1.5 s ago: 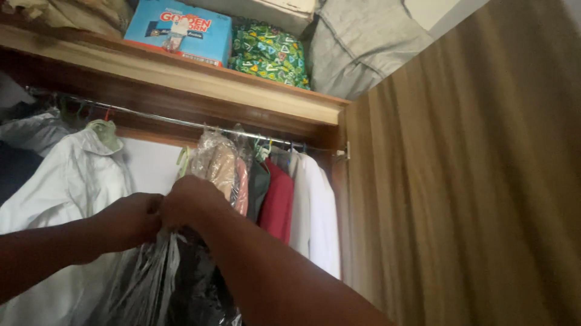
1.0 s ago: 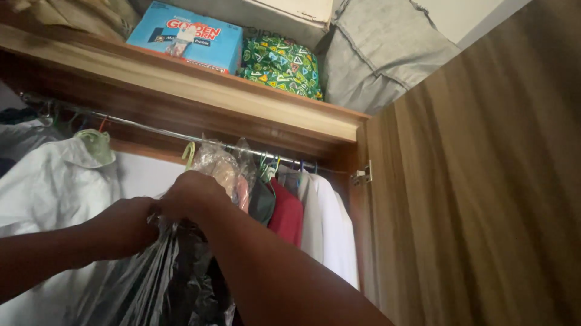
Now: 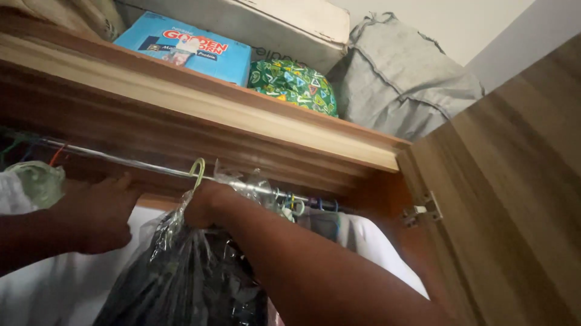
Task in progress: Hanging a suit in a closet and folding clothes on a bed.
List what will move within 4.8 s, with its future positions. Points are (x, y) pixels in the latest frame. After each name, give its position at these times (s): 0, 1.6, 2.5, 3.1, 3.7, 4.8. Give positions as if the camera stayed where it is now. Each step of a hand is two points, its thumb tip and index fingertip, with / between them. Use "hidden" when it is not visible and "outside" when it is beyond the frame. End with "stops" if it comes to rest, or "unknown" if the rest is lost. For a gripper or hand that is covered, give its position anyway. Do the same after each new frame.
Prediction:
dark suit in clear plastic cover on a hanger: (186, 272) hidden (126, 230) (140, 231) (150, 231) outside
left hand: (122, 233)/(131, 197) (150, 198)/(152, 149) (148, 201)/(138, 149) (127, 201)/(133, 152) (130, 206)/(138, 159) (115, 252)/(114, 186)

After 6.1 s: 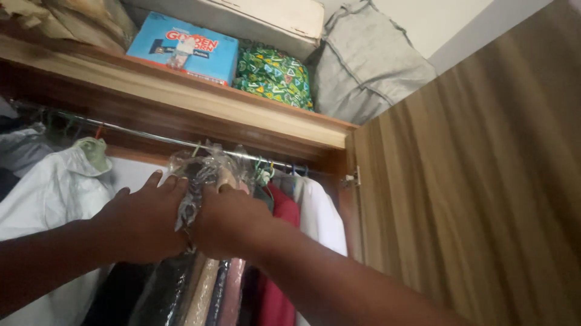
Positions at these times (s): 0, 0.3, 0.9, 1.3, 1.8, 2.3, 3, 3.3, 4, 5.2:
left hand: (185, 242)/(187, 190) (193, 256)/(190, 197) (269, 297)/(262, 218) outside/(423, 243) outside unknown
right hand: (203, 229)/(214, 200) (222, 247)/(231, 212) (294, 271)/(305, 246) outside unknown

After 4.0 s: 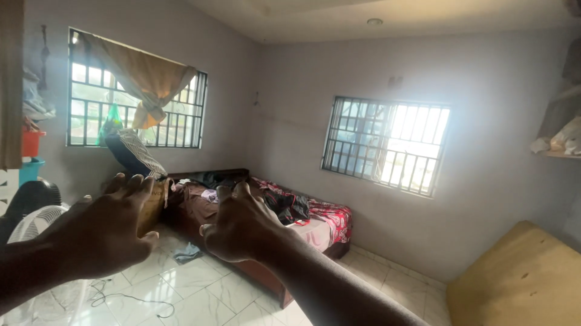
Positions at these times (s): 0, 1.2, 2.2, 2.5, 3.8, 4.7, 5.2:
left hand: (156, 239)/(144, 177) (202, 238)/(198, 196) (201, 223)/(196, 198) (209, 219)/(204, 195) (202, 201)/(196, 185) (200, 196)/(195, 181) (205, 196)/(200, 183)
right hand: (195, 236)/(203, 206) (235, 234)/(242, 211) (224, 223)/(233, 208) (232, 217)/(238, 203) (217, 203)/(221, 196) (211, 195)/(213, 188) (213, 192)/(215, 186)

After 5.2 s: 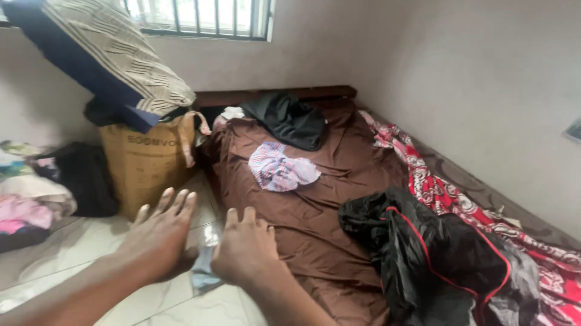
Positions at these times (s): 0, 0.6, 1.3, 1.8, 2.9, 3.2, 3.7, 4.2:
left hand: (192, 256)/(187, 196) (185, 231)/(184, 185) (193, 200)/(197, 168) (197, 209)/(200, 184) (198, 249)/(199, 233) (200, 255)/(197, 250) (200, 275)/(202, 255) (198, 289)/(192, 283)
right hand: (218, 251)/(237, 212) (224, 237)/(239, 212) (218, 209)/(229, 193) (218, 214)/(231, 190) (222, 250)/(233, 230) (220, 260)/(229, 238) (223, 275)/(229, 253) (220, 277)/(226, 257)

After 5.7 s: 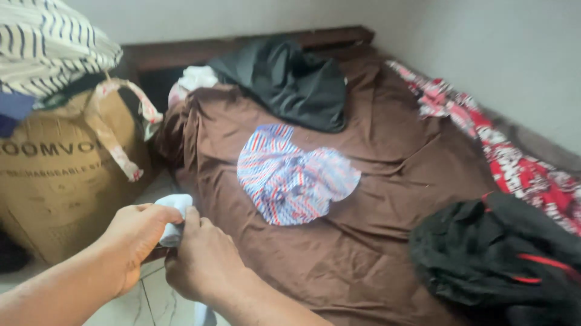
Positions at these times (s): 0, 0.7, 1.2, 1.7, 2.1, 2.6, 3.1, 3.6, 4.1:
light blue cloth: (174, 226) (225, 159) (381, 53) outside outside outside outside outside outside
left hand: (181, 215)/(184, 217) (218, 37)/(225, 74) (302, 40)/outside outside outside outside outside outside outside
right hand: (178, 256)/(197, 209) (221, 62)/(228, 66) outside/(339, 2) outside outside outside outside outside outside

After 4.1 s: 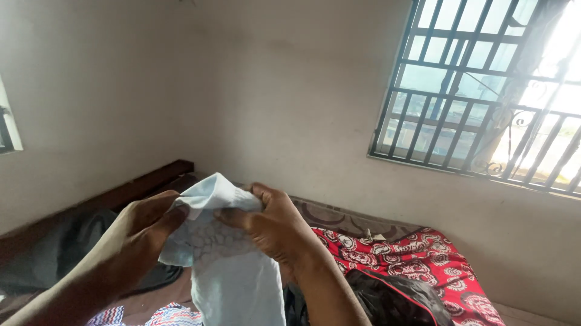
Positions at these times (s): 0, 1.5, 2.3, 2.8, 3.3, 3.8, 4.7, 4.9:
light blue cloth: (229, 254) (235, 227) (240, 212) (228, 220) (215, 215) (211, 229) (208, 224) (205, 225)
left hand: (189, 204)/(195, 218) (190, 187)/(199, 181) (195, 166)/(199, 169) (202, 167)/(205, 162) (216, 172)/(228, 177) (206, 178)/(227, 168) (205, 171)/(211, 185) (208, 163)/(210, 172)
right hand: (216, 215)/(224, 197) (261, 171)/(248, 161) (257, 154)/(251, 140) (272, 165)/(261, 154) (241, 153)/(262, 157) (220, 151)/(208, 167) (263, 163)/(237, 172) (244, 176)/(232, 188)

